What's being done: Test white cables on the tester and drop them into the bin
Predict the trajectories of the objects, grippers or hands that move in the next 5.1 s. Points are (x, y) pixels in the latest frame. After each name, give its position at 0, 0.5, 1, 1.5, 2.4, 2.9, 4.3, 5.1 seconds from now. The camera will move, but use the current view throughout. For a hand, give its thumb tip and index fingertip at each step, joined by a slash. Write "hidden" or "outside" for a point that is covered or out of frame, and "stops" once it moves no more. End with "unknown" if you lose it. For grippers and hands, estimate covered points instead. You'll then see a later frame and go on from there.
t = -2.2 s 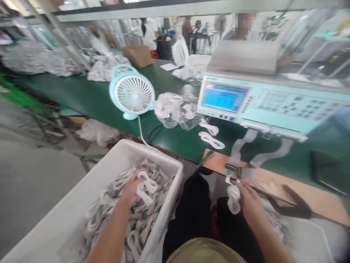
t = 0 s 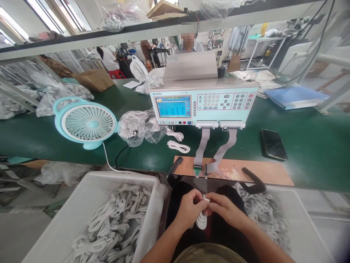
coiled white cable: (202, 218) (204, 208) (206, 199) (208, 196) (206, 199) (205, 198) (206, 201) hidden
coiled white cable: (192, 227) (194, 218) (197, 213) (194, 209) (199, 206) (198, 206) hidden (219, 214)
left hand: (206, 201)/(202, 204) (205, 195)/(202, 199) (202, 188)/(202, 186) (203, 185)/(202, 191) (199, 180)/(200, 185) (200, 180)/(198, 187) (204, 183)/(201, 190) (210, 197)/(209, 192)
right hand: (208, 205)/(204, 205) (207, 190)/(209, 195) (206, 182)/(207, 187) (206, 179)/(207, 185) (205, 180)/(209, 188) (205, 180)/(208, 187) (205, 187)/(207, 192) (217, 207)/(213, 204)

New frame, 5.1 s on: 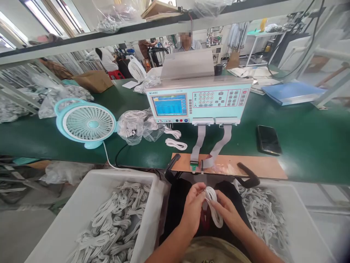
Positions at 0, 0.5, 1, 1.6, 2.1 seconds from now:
coiled white cable: (214, 206) (211, 202) (200, 204) (202, 190) (202, 189)
left hand: (205, 191)/(204, 186) (203, 188)/(204, 193) (200, 183)/(199, 188) (196, 177)/(198, 183) (194, 175)/(197, 184)
right hand: (212, 200)/(209, 198) (216, 200)/(208, 192) (203, 193)/(202, 199) (200, 177)/(200, 182) (200, 175)/(201, 181)

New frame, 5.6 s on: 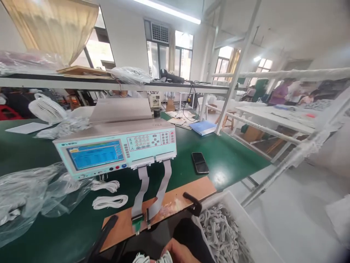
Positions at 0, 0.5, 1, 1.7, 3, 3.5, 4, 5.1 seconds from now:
coiled white cable: (165, 259) outside outside (149, 254) (150, 254) (149, 254) hidden hidden
coiled white cable: hidden hidden outside (124, 252) (125, 245) (124, 245) (160, 255) outside

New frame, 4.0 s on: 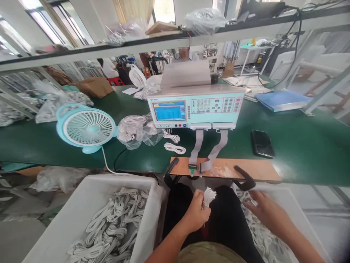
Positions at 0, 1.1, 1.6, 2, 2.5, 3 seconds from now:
coiled white cable: (208, 198) (201, 212) (202, 223) (201, 221) (207, 216) (200, 193)
left hand: (209, 210)/(212, 204) (196, 198)/(194, 194) (205, 205)/(206, 202) (203, 211)/(202, 211) (205, 205)/(204, 205) (197, 185)/(198, 191)
right hand: (244, 202)/(246, 198) (214, 206)/(205, 204) (209, 224)/(204, 221) (205, 220)/(207, 225) (207, 199)/(208, 205) (199, 181)/(201, 188)

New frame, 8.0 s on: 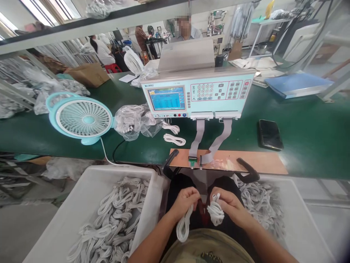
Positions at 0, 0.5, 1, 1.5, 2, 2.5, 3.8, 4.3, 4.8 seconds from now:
coiled white cable: (215, 211) (208, 210) (205, 194) (201, 184) (201, 184) (201, 186) (199, 182) (221, 198) hidden
coiled white cable: (184, 224) (191, 227) (195, 212) (187, 204) (183, 203) (185, 199) hidden (196, 212) (206, 218)
left hand: (201, 195)/(203, 200) (203, 195)/(203, 198) (198, 181)/(198, 184) (195, 174)/(195, 178) (194, 173)/(195, 178) (192, 171)/(192, 180) (193, 167)/(192, 177) (197, 175)/(201, 181) (208, 180)/(213, 187)
right hand: (217, 200)/(214, 207) (206, 197)/(208, 204) (205, 180)/(206, 187) (201, 173)/(201, 178) (200, 172)/(201, 178) (199, 170)/(200, 174) unknown

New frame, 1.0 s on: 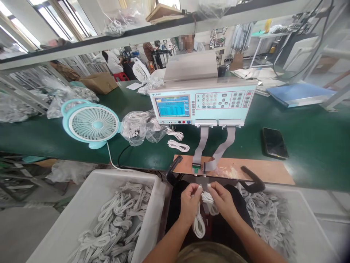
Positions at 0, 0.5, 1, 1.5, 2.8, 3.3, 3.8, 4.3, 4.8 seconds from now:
coiled white cable: (209, 202) (204, 192) (204, 192) (205, 194) (203, 190) (226, 208) hidden hidden hidden
coiled white cable: (199, 221) (190, 213) (186, 212) (188, 208) hidden (200, 222) (210, 229) (204, 220) (206, 196)
left hand: (202, 189)/(202, 192) (199, 182)/(199, 186) (198, 181)/(199, 186) (196, 179)/(196, 188) (197, 174)/(196, 184) (201, 182)/(205, 189) (212, 188)/(217, 196) (206, 204)/(205, 209) (203, 187)/(204, 192)
right hand: (209, 189)/(210, 196) (205, 180)/(205, 185) (204, 180)/(205, 185) (203, 178)/(203, 181) unknown

